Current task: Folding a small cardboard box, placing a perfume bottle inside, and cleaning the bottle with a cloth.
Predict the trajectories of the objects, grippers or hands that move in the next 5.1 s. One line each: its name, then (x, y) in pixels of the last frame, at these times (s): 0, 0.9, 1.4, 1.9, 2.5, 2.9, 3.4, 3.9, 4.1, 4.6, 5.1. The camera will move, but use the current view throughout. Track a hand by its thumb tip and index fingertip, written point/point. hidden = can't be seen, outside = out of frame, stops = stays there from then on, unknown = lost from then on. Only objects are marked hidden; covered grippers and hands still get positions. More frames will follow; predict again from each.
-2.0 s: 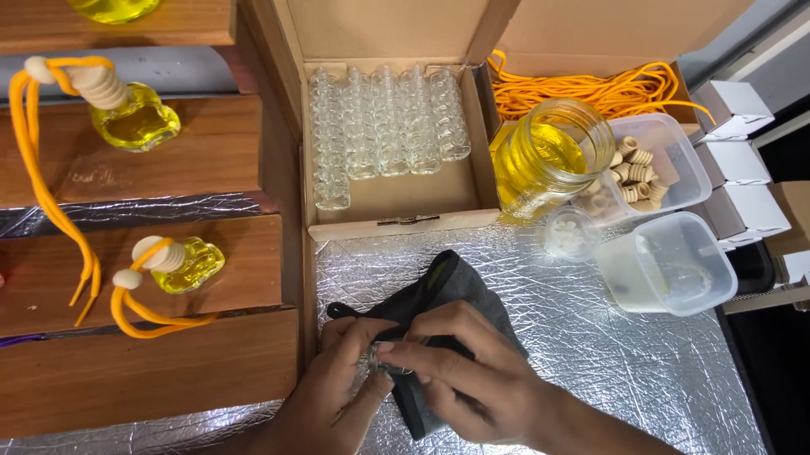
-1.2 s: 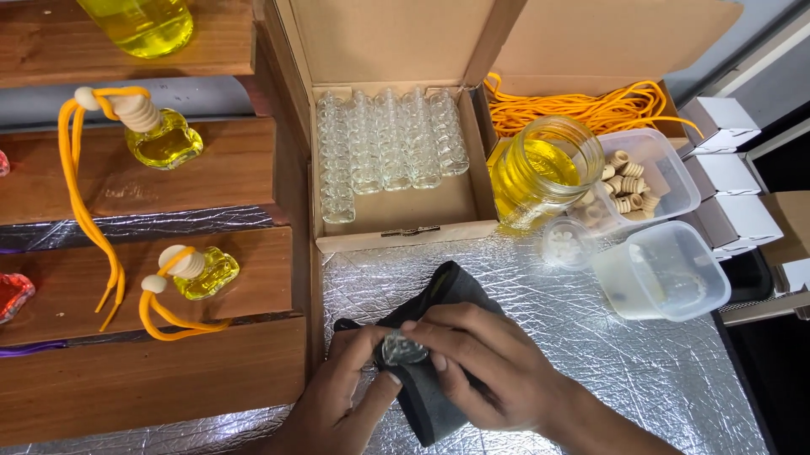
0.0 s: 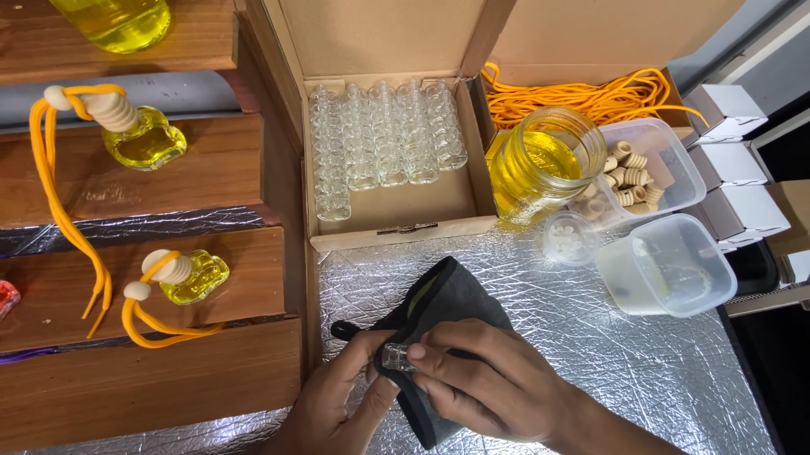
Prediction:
small clear glass perfume bottle: (397, 358) (393, 353) (384, 354) (392, 365) (386, 354) (380, 361) (392, 373) (436, 336) (457, 338) (419, 366) (422, 350)
dark grey and yellow-green cleaning cloth: (437, 341) (437, 343) (437, 344) (438, 343) (438, 342) (439, 342) (447, 349) (437, 358) (433, 357) (443, 347) (442, 346)
left hand: (393, 375)/(409, 341) (392, 369)/(403, 349) (389, 368)/(402, 342) (391, 368)/(403, 340) (390, 364)/(406, 349) (394, 368)/(411, 351) (384, 376)/(407, 352) (402, 369)/(403, 359) (396, 362)/(404, 348) (386, 356)/(407, 329) (395, 364)/(406, 328)
right hand: (424, 383)/(420, 356) (403, 378)/(394, 362) (416, 381)/(392, 360) (400, 400)/(402, 381) (428, 372)/(390, 358) (402, 396)/(384, 357) (414, 391)/(383, 341) (428, 368)/(417, 315) (445, 386)/(432, 334) (419, 393)/(405, 352) (429, 383)/(414, 319)

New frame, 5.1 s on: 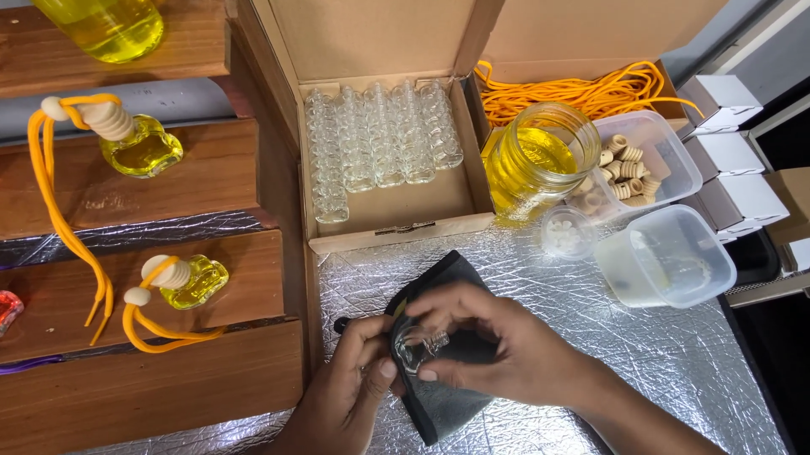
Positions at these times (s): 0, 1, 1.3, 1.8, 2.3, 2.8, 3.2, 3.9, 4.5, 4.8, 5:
small clear glass perfume bottle: (419, 348) (416, 360) (419, 357) (415, 357) (421, 358) (423, 363) hidden hidden (431, 373) hidden hidden
dark grey and yellow-green cleaning cloth: (439, 344) (436, 348) (438, 343) (437, 343) (437, 347) (437, 348) (437, 349) (438, 351) (436, 355) (439, 360) (440, 366)
left hand: (393, 363)/(404, 326) (415, 382)/(395, 373) (405, 378)/(406, 366) (388, 353)/(409, 352) (405, 371)/(408, 347) (412, 377)/(417, 361) (416, 378)/(419, 351) (414, 375)/(424, 343) (407, 370)/(409, 361) (418, 386)/(418, 359) (423, 393)/(415, 372)
right hand: (426, 380)/(410, 317) (429, 365)/(425, 357) (440, 371)/(435, 350) (433, 368)/(439, 353) (436, 377)/(450, 363) (437, 388)/(449, 379) (437, 371)/(443, 369) (429, 366)/(439, 353) (440, 393)/(448, 385) (445, 386)/(458, 391) (446, 391)/(468, 402)

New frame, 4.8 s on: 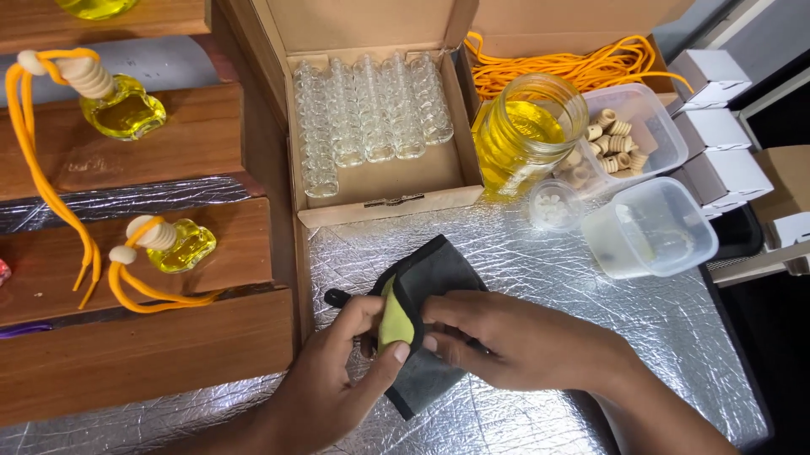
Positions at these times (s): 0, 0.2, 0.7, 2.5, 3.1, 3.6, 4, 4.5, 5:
dark grey and yellow-green cleaning cloth: (424, 325) (424, 330) (429, 329) hidden (425, 298) (427, 299) (431, 302) stops
right hand: (429, 347)/(442, 354) (430, 353)/(452, 364) (435, 365)/(451, 357) (441, 311)/(449, 312) (442, 328)/(457, 327) (444, 331)/(463, 336) (444, 333)/(466, 331) (442, 332)/(461, 327) (444, 329)/(461, 324)

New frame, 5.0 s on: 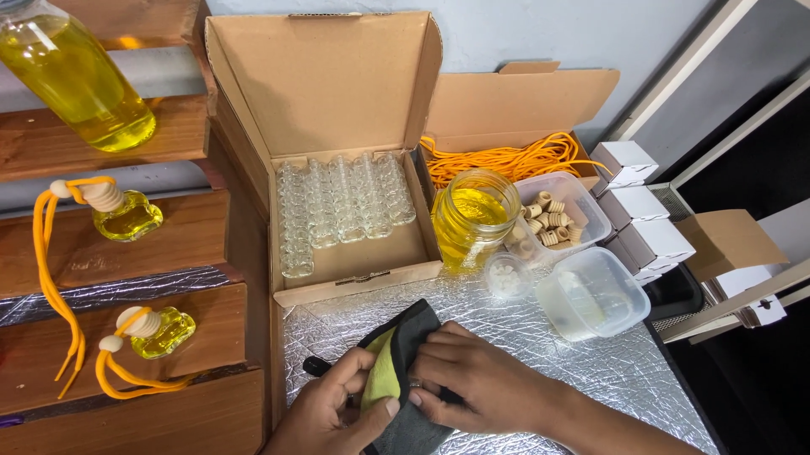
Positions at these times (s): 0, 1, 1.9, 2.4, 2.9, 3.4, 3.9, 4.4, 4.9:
left hand: (394, 402)/(399, 381) (385, 383)/(401, 370) (390, 384)/(402, 363) (392, 391)/(397, 374) (378, 377)/(395, 370) (380, 380)/(392, 379) (390, 383)/(400, 380) (398, 406)/(391, 393) (392, 400)/(400, 385)
right hand: (407, 401)/(424, 395) (407, 403)/(425, 396) (411, 393)/(419, 387) (412, 394)/(417, 385) (413, 392)/(410, 376) (408, 392)/(412, 383) (410, 394)/(413, 382) (411, 400)/(416, 390) (410, 405)/(413, 390)

